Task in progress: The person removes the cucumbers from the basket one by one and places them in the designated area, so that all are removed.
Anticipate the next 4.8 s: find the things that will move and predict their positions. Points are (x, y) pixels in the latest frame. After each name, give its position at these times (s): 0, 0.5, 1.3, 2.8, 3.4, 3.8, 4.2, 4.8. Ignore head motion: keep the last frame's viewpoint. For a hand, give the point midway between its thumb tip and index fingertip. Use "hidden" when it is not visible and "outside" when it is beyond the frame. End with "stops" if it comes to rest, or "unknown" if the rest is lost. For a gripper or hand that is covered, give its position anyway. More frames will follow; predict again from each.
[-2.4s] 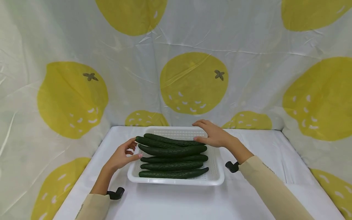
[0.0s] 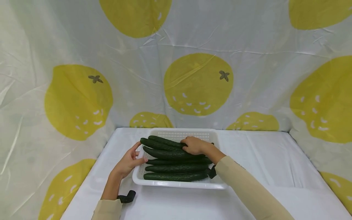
dark green cucumber: (180, 145) (180, 145) (180, 145) (183, 129) (209, 128) (229, 133) (247, 137) (261, 141)
right hand: (178, 146) (177, 146) (176, 146) (180, 131) (207, 129) (227, 134) (245, 138) (257, 142)

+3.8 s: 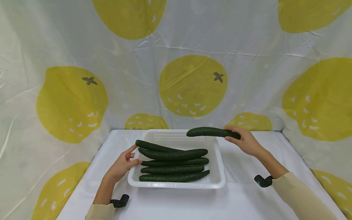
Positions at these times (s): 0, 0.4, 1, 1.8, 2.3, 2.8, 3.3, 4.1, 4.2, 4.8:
dark green cucumber: (224, 133) (241, 137) (255, 140) stops
right hand: (221, 134) (239, 138) (251, 142) (246, 143) (245, 143) (240, 136) (219, 132) (184, 131) (182, 132) (174, 147)

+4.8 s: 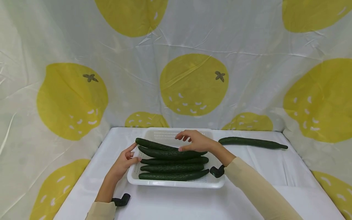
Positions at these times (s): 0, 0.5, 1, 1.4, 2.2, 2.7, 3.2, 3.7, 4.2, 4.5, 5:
dark green cucumber: (173, 155) (174, 154) (174, 154) (173, 154) (180, 142) (197, 139) (216, 139) (239, 140) (255, 146) stops
right hand: (173, 145) (171, 155) (171, 157) (171, 154) (179, 143) (197, 140) (214, 140) (235, 140) (250, 147) (250, 148) (248, 149)

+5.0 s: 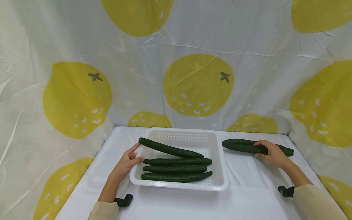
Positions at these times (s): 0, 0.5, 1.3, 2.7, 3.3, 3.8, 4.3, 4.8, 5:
right hand: (252, 151) (251, 151) (249, 149) (197, 128) (183, 129) (172, 137) (170, 145) (169, 152) (169, 152)

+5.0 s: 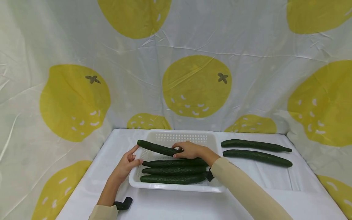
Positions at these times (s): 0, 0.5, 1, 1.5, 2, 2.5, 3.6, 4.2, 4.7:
dark green cucumber: (170, 152) (170, 143) (179, 134) (198, 133) (223, 137) (245, 144) (260, 163) (260, 158) (261, 160)
right hand: (168, 153) (171, 144) (181, 135) (200, 134) (224, 139) (246, 145) (258, 162) (256, 157) (256, 160)

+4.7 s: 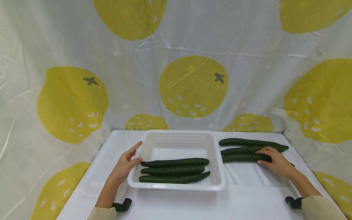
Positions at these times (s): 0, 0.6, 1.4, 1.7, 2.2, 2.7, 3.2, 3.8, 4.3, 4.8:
dark green cucumber: (175, 163) (175, 163) (175, 163) (175, 163) (175, 163) (175, 163) (175, 163) (175, 163) (175, 163) (174, 155)
right hand: (254, 158) (252, 151) (222, 138) (208, 137) (188, 136) (172, 141) (166, 152) (167, 162) (170, 164) (170, 156)

